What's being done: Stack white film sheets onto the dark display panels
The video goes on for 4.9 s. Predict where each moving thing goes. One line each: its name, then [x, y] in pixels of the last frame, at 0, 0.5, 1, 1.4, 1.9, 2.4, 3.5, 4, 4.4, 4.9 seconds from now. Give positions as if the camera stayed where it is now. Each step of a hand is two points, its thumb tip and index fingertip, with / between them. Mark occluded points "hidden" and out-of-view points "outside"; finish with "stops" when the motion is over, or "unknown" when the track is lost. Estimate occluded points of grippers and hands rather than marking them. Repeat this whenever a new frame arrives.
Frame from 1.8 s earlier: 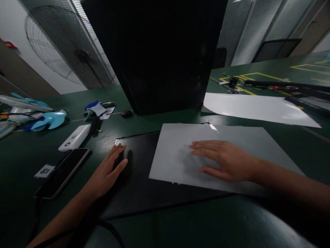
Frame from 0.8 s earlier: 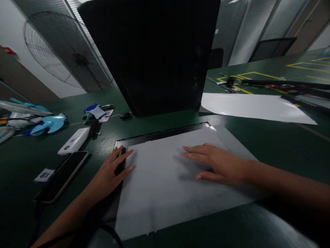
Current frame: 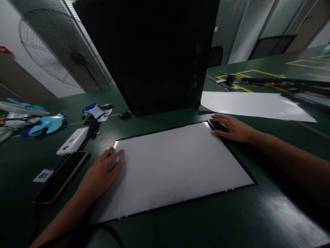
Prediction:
glossy white sheet: [253, 105] [254, 105] [255, 106] [256, 107] [258, 107] [260, 106] [223, 125] [192, 141] [183, 162] [176, 165]
left hand: [121, 160]/[121, 151] [124, 161]/[121, 150] [125, 162]/[123, 151] [125, 162]/[123, 151] [125, 162]/[123, 151] [125, 163]/[123, 151] [126, 163]/[124, 151] [121, 160]/[124, 150] [126, 165]/[125, 150] [127, 165]/[128, 152]
right hand: [213, 131]/[210, 120] [229, 116]/[235, 108] [229, 116]/[236, 112] [228, 115]/[233, 109] [229, 114]/[234, 109] [237, 109]/[243, 106] unknown

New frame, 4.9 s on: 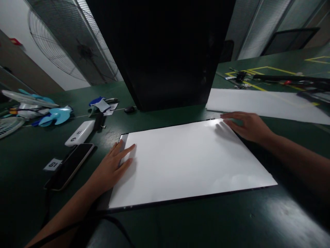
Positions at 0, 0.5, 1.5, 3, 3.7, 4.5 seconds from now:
dark display panel: [175, 164] [175, 164] [175, 164] [176, 163] [171, 156] [171, 155]
glossy white sheet: [185, 163] [178, 162] [176, 163] [176, 161] [171, 155] [171, 154]
left hand: [133, 159]/[133, 147] [126, 156]/[128, 145] [131, 157]/[127, 144] [124, 152]/[119, 143] [120, 149]/[117, 143] [118, 151]/[116, 152]
right hand: [225, 123]/[220, 120] [223, 125]/[219, 124] [220, 128]/[215, 125] [218, 131]/[215, 127] [219, 126]/[215, 123] [216, 131]/[215, 131]

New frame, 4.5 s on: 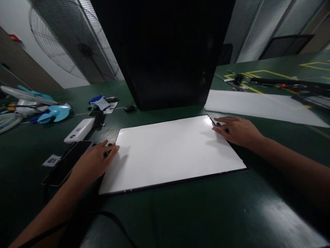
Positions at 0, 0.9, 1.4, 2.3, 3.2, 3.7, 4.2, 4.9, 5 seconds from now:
dark display panel: [169, 153] [168, 145] stops
glossy white sheet: [169, 152] [167, 145] stops
translucent white film sheet: [263, 105] [263, 105] [267, 107] [265, 92] [216, 135] [213, 136] [200, 141] [195, 142] [192, 142]
left hand: [117, 147]/[115, 149] [119, 146]/[116, 138] [124, 150]/[119, 141] [124, 151]/[119, 141] [124, 151]/[119, 141] [124, 151]/[119, 141] [124, 151]/[120, 141] [136, 171]/[147, 154] [135, 170]/[146, 153]
right hand: [214, 130]/[213, 130] [226, 118]/[227, 107] [231, 115]/[239, 115] [248, 105]/[247, 105] [209, 149]/[196, 142] [226, 123]/[231, 113] [220, 125]/[225, 115] [215, 125]/[218, 117] [216, 123]/[217, 116]

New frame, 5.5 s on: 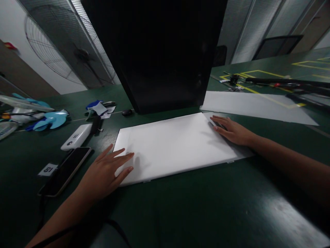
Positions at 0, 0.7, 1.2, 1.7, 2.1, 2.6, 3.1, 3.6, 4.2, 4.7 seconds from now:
translucent white film sheet: [180, 147] [169, 149] stops
translucent white film sheet: [256, 105] [256, 105] [256, 105] [256, 105] [261, 108] [264, 108] [240, 96] [214, 127] [196, 137] [188, 137]
left hand: [131, 170]/[133, 155] [122, 162]/[122, 157] [124, 159]/[122, 152] stops
right hand: [213, 128]/[208, 119] [210, 135]/[205, 123] [210, 135]/[204, 124] [226, 120]/[228, 110] [230, 118]/[238, 113] [243, 115]/[242, 114] [232, 118]/[239, 124] [211, 155]/[218, 154] [222, 123]/[220, 116] unknown

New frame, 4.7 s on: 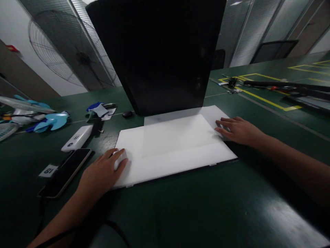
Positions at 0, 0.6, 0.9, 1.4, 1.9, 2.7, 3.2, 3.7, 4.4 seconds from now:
translucent white film sheet: [188, 139] [177, 139] [171, 146] [165, 153] [165, 150] stops

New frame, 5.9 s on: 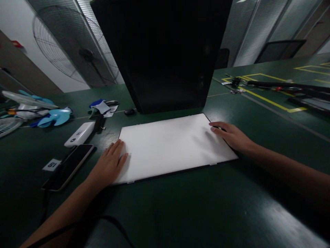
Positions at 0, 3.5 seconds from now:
dark display panel: [169, 148] [278, 145]
translucent white film sheet: [169, 147] [289, 138]
left hand: [126, 155]/[123, 144] [239, 137]/[249, 135]
right hand: [211, 128]/[209, 126] [275, 166]/[256, 143]

